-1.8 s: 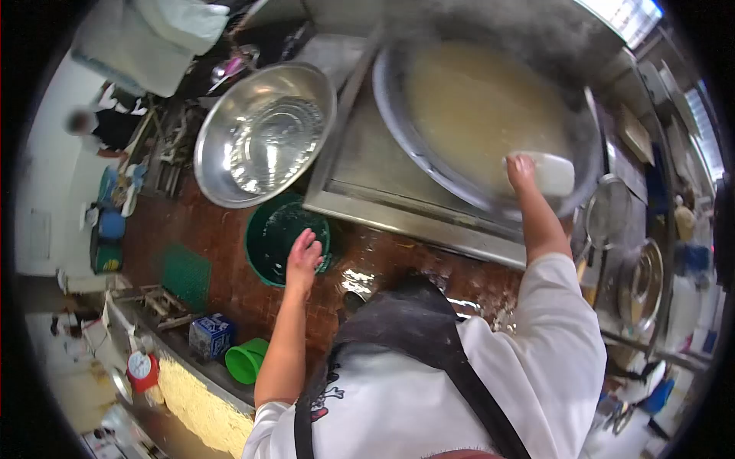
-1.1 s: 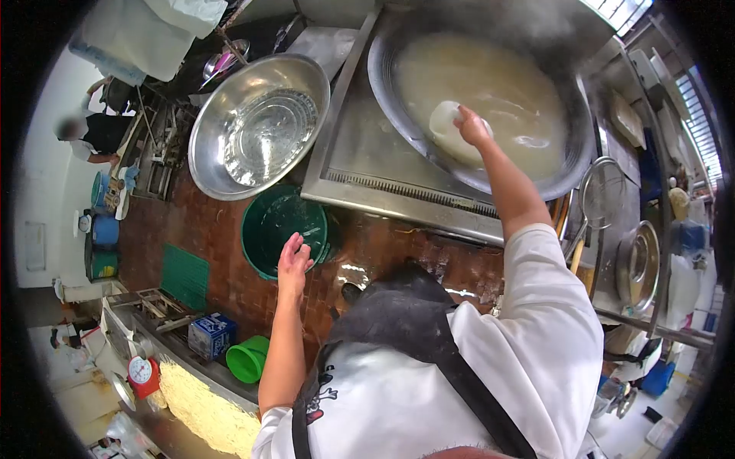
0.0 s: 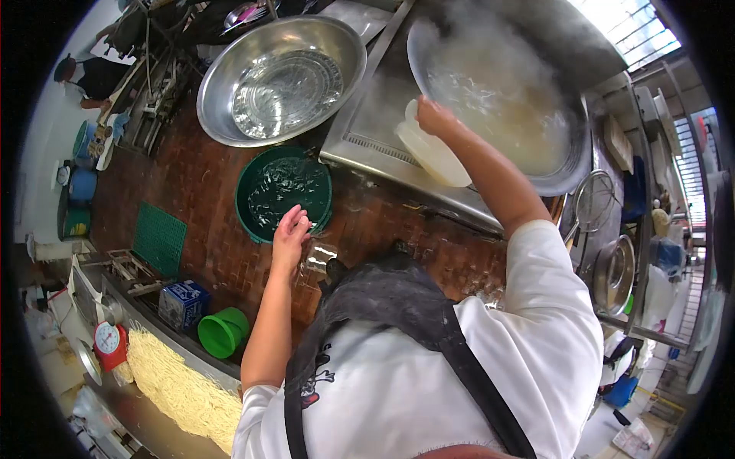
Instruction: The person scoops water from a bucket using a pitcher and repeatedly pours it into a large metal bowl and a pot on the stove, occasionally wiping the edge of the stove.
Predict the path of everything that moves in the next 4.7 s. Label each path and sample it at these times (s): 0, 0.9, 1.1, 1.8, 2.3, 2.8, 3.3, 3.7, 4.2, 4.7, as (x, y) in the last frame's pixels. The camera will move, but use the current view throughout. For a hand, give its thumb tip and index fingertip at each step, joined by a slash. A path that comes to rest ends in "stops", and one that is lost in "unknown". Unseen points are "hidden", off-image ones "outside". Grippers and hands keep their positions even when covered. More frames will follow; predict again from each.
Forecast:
white plastic pitcher: (432, 149) (431, 152) (439, 144) (530, 137) (556, 155) (524, 139) (483, 123) (480, 104) (444, 131) (435, 154)
left hand: (303, 216)/(299, 206) (308, 221)/(304, 212) (312, 218)/(308, 210) (354, 197)/(349, 191) (382, 182)/(374, 177) (379, 186)/(370, 182) unknown
right hand: (419, 111)/(422, 106) (404, 123)/(407, 119) (401, 123)/(401, 124) (503, 105)/(501, 106) (528, 142)/(527, 143) (499, 133)/(496, 132) (480, 114)/(485, 102) (486, 89)/(496, 76) (442, 100)/(454, 86) (422, 118)/(423, 112)

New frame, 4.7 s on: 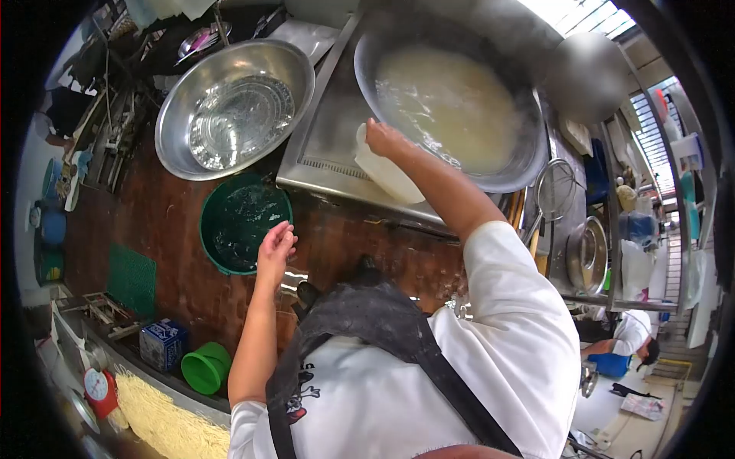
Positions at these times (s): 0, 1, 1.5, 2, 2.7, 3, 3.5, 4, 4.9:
white plastic pitcher: (388, 168) (386, 166) (391, 167) (397, 168) (393, 167) (415, 112) (523, 149) (480, 141) (425, 112)
left hand: (289, 233)/(287, 224) (284, 240)/(282, 232) (287, 240)/(284, 231) (289, 242)/(287, 233) (295, 236)/(292, 228) (313, 216)/(308, 208) (351, 194)/(344, 188) (344, 201)/(337, 197) (307, 211)/(303, 203)
right hand: (372, 134)/(373, 127) (364, 135)/(364, 125) (362, 141)/(363, 137) (364, 146)/(362, 144) (361, 140)/(364, 139) (430, 88)/(434, 77) (499, 133)/(496, 126) (453, 137)/(450, 136) (436, 85)/(448, 74)

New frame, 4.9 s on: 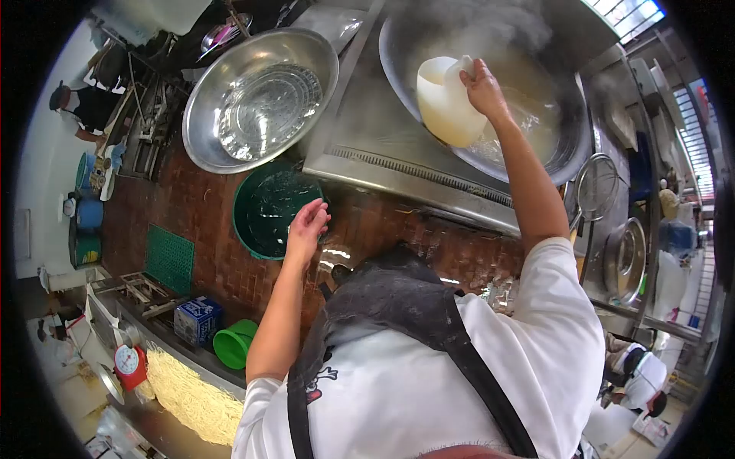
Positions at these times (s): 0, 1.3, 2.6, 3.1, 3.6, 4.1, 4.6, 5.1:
white plastic pitcher: (450, 102) (418, 157) (424, 157) (428, 146) (545, 120) (542, 140) (492, 126) (459, 104)
left hand: (323, 210)/(321, 201) (302, 227)/(302, 217) (311, 226)/(310, 215) (318, 225)/(317, 215) (343, 208)/(340, 200) (360, 198)/(356, 192) (356, 207)/(351, 201) (337, 218)/(335, 208)
right hand: (461, 72)/(475, 60) (396, 124)/(402, 114) (386, 131)/(389, 131) (383, 117)/(385, 115) (522, 93)/(522, 86) (509, 133)/(508, 128) (462, 120)/(463, 110) (465, 83)/(476, 72)

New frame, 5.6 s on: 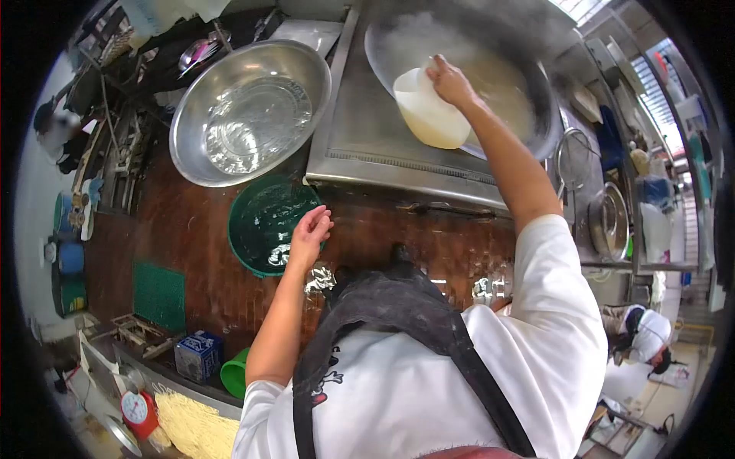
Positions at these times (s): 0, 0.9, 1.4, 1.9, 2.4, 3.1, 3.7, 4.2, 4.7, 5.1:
white plastic pitcher: (432, 109) (414, 151) (426, 138) (398, 136) (251, 212) (282, 237) (292, 236) (282, 233) (261, 189) (288, 152)
left hand: (326, 216)/(325, 208) (316, 223)/(316, 217) (325, 223)/(324, 217) (323, 219)/(323, 210) (276, 210)/(272, 212) (295, 214)/(286, 216) (300, 223)/(294, 228) (281, 235)/(278, 238) (257, 191)/(252, 190) (298, 131)/(284, 128)
right hand: (427, 71)/(434, 58) (388, 120)/(389, 117) (381, 128)/(384, 127) (345, 122)/(349, 122) (270, 226)/(267, 212) (356, 242)/(352, 237) (356, 245)/(353, 240) (351, 236)/(348, 232) (326, 166)/(323, 165) (331, 128)/(330, 127)

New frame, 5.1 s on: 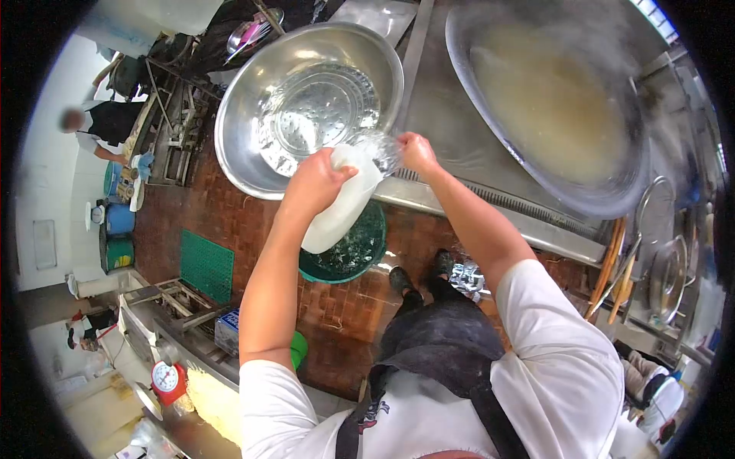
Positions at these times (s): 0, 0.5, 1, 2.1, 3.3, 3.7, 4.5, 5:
white plastic pitcher: (341, 197) (354, 182) (363, 178) (366, 179) (351, 184) (343, 182) (339, 183) (344, 198)
left hand: (354, 171)/(337, 161) (383, 147)/(359, 138) (403, 144)/(379, 141) (416, 153)/(398, 146) (402, 159)/(386, 150) (398, 159)/(384, 152) (400, 153)/(397, 153) (367, 164)/(352, 157)
right hand: (401, 146)/(400, 143) (408, 144)/(413, 140) (416, 161)/(417, 151) (425, 180)/(423, 179) (406, 172)/(406, 169) (406, 166)/(405, 164) (400, 171)/(399, 171) (423, 181)/(416, 173)

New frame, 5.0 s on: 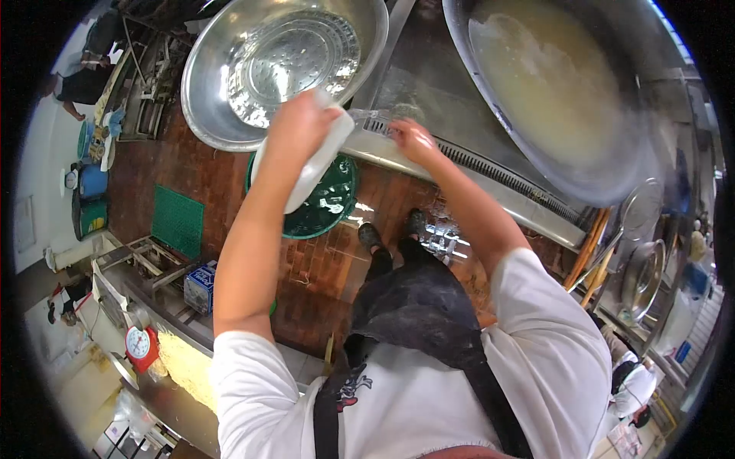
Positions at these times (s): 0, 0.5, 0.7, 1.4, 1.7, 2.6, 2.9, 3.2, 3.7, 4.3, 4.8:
white plastic pitcher: (305, 151) (255, 226) (269, 206) (290, 201) (297, 201) (309, 195) (344, 187) (395, 179) (458, 170) (407, 151) (436, 149)
left hand: (333, 114)/(318, 106) (268, 211)/(254, 210) (281, 194)/(269, 189) (318, 174)/(312, 169) (326, 175)/(318, 168) (307, 194)/(297, 185) (356, 169)/(339, 154) (424, 159)/(412, 140) (493, 171)/(484, 152) (449, 150)/(441, 130) (479, 168)/(475, 155)
right hand: (399, 137)/(391, 128) (403, 163)/(417, 139) (344, 139)/(363, 112) (343, 139)/(364, 111) (344, 140)/(364, 111) (354, 142)/(369, 116) (385, 139)/(386, 129) (416, 145)/(421, 134) (483, 179)/(486, 179) stops

